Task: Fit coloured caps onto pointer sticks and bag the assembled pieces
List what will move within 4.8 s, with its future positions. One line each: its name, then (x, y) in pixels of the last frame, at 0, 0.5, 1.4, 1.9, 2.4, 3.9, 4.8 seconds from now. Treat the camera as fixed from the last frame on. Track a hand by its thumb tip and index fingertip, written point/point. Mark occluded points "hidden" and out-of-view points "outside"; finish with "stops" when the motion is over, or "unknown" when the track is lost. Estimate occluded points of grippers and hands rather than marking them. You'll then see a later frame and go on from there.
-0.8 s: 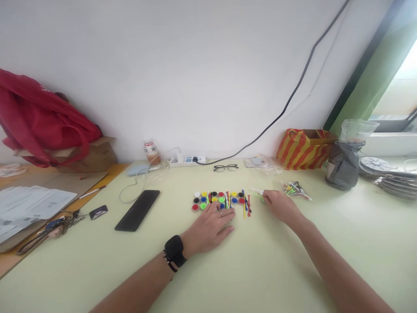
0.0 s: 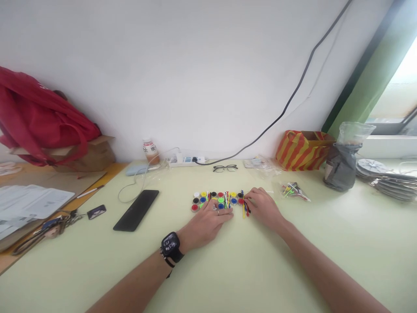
blue pointer stick: (245, 201) (245, 203) (243, 202) (242, 202) (240, 229) (230, 215) (233, 218)
blue round cap: (233, 201) (233, 201) (233, 201) (235, 203) (233, 235) (229, 215) (231, 215)
left hand: (222, 221)/(238, 219) (226, 216)/(238, 215) (225, 217)/(239, 210) (224, 215)/(230, 211) (235, 245)/(234, 238) (230, 219)/(233, 212) (232, 220)/(231, 214)
right hand: (249, 200)/(245, 202) (249, 199)/(247, 202) (246, 205)/(239, 204) (248, 206)/(240, 206) (246, 227)/(247, 233) (235, 215)/(237, 215) (238, 207)/(238, 194)

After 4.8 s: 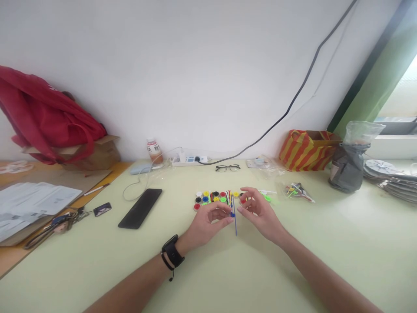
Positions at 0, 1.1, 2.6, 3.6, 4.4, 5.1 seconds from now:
blue pointer stick: (235, 217) (233, 217) (266, 180) hidden hidden (268, 198)
blue round cap: (233, 215) (231, 212) (266, 183) hidden hidden (267, 198)
left hand: (234, 220)/(233, 213) (230, 216)/(229, 209) (230, 213)/(232, 212) (231, 220)/(235, 219) stops
right hand: (240, 207)/(240, 194) (235, 214)/(232, 207) (268, 188)/(267, 187) (257, 206)/(253, 212) (259, 206)/(262, 210) (248, 209)/(244, 210)

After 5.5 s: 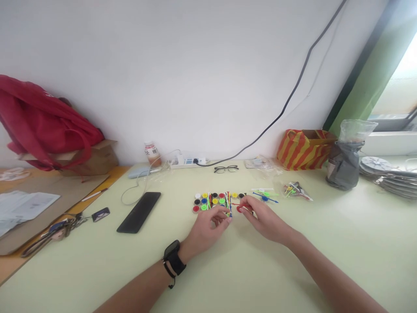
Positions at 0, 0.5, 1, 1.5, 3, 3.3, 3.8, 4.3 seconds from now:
red pointer stick: (242, 206) (242, 205) (234, 210) (233, 212) (234, 217) (234, 223) (231, 215) (231, 216)
red round cap: (240, 209) (226, 213) (227, 211) (228, 212) (229, 219) (233, 220) (229, 213) (230, 213)
left hand: (232, 219)/(232, 214) (230, 214)/(231, 208) (224, 208)/(231, 207) (232, 219)/(231, 210) (232, 222)/(231, 216) (235, 225)/(236, 219) (229, 218)/(228, 209) (230, 218)/(228, 209)
right hand: (243, 209)/(243, 212) (242, 208)/(236, 212) (237, 211)/(238, 212) (235, 211)/(237, 215) (236, 208)/(234, 206) (238, 204)/(235, 202) (242, 210)/(241, 185) (236, 211)/(239, 213)

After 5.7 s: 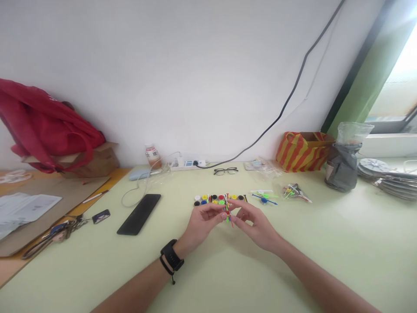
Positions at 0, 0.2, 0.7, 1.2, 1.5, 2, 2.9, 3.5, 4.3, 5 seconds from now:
red pointer stick: (230, 214) (229, 214) (229, 217) (234, 223) (268, 182) (259, 201) hidden hidden hidden (264, 201)
red round cap: (228, 213) (228, 213) (229, 214) (230, 217) (268, 189) hidden hidden hidden hidden (261, 200)
black pointer stick: hidden hidden hidden (248, 205) (248, 205) (248, 205) (251, 203) (249, 199) (249, 199) (241, 229)
black round cap: (240, 197) (240, 197) (240, 197) (240, 197) (240, 197) (240, 197) (240, 197) (240, 197) (240, 197) (235, 234)
left hand: (227, 217)/(227, 210) (227, 217)/(226, 210) (228, 218)/(227, 211) (232, 224)/(231, 214) (232, 220)/(232, 225) (234, 225)/(232, 233) (233, 228)/(231, 234) (234, 228)/(232, 234) (234, 227)/(232, 234) (238, 243)/(237, 225)
right hand: (233, 218)/(227, 204) (235, 217)/(233, 193) (233, 215)/(233, 214) (235, 220)/(235, 227) (270, 189)/(271, 197) (262, 205)/(267, 212) (256, 201)/(254, 205) (254, 200)/(248, 201) (253, 201)/(247, 202) (251, 228)/(250, 232)

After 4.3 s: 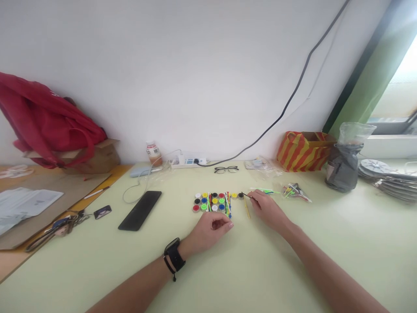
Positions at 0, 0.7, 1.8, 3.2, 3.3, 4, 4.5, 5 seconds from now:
black pointer stick: (250, 197) (242, 227) (233, 214) (232, 218) stops
black round cap: (241, 196) (235, 231) (228, 215) (230, 214) stops
left hand: (234, 225)/(232, 232) (238, 240)/(237, 223) (234, 224)/(233, 213) (230, 218)/(228, 211) (230, 217)/(228, 211) (230, 216)/(228, 211) (228, 215)/(226, 208) (231, 219)/(228, 211)
right hand: (254, 200)/(247, 200) (250, 226)/(249, 230) (234, 216)/(234, 217) (242, 207)/(236, 197) (243, 210)/(238, 192) (233, 214)/(233, 216) (237, 214)/(246, 230) (233, 217)/(233, 217)

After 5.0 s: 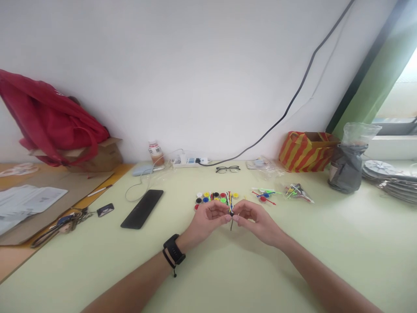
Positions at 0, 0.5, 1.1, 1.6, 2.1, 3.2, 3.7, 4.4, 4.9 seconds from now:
black pointer stick: (232, 217) (240, 204) (258, 204) hidden hidden hidden (264, 200) stops
black round cap: (232, 213) (240, 203) (261, 206) hidden hidden hidden (263, 201) stops
yellow pointer stick: (247, 205) (247, 205) (247, 205) (252, 209) (244, 211) (242, 194) (240, 220) (225, 216) (234, 214)
yellow round cap: (236, 196) (236, 196) (236, 196) (236, 196) (236, 196) (236, 196) (237, 231) (227, 213) (228, 216)
left hand: (232, 219)/(229, 211) (228, 210)/(231, 212) (232, 214)/(233, 222) (234, 218)/(232, 224) (235, 221)/(233, 225) (235, 218)/(233, 224) (239, 239)/(239, 224) (234, 219)/(233, 212) (234, 222)/(229, 219)
right hand: (234, 217)/(235, 216) (244, 206)/(242, 207) (262, 207)/(263, 210) (253, 205)/(249, 207) (253, 209)/(253, 213) (250, 193)/(244, 196) (248, 212)/(245, 217) (237, 213)/(234, 215) (238, 213)/(235, 212)

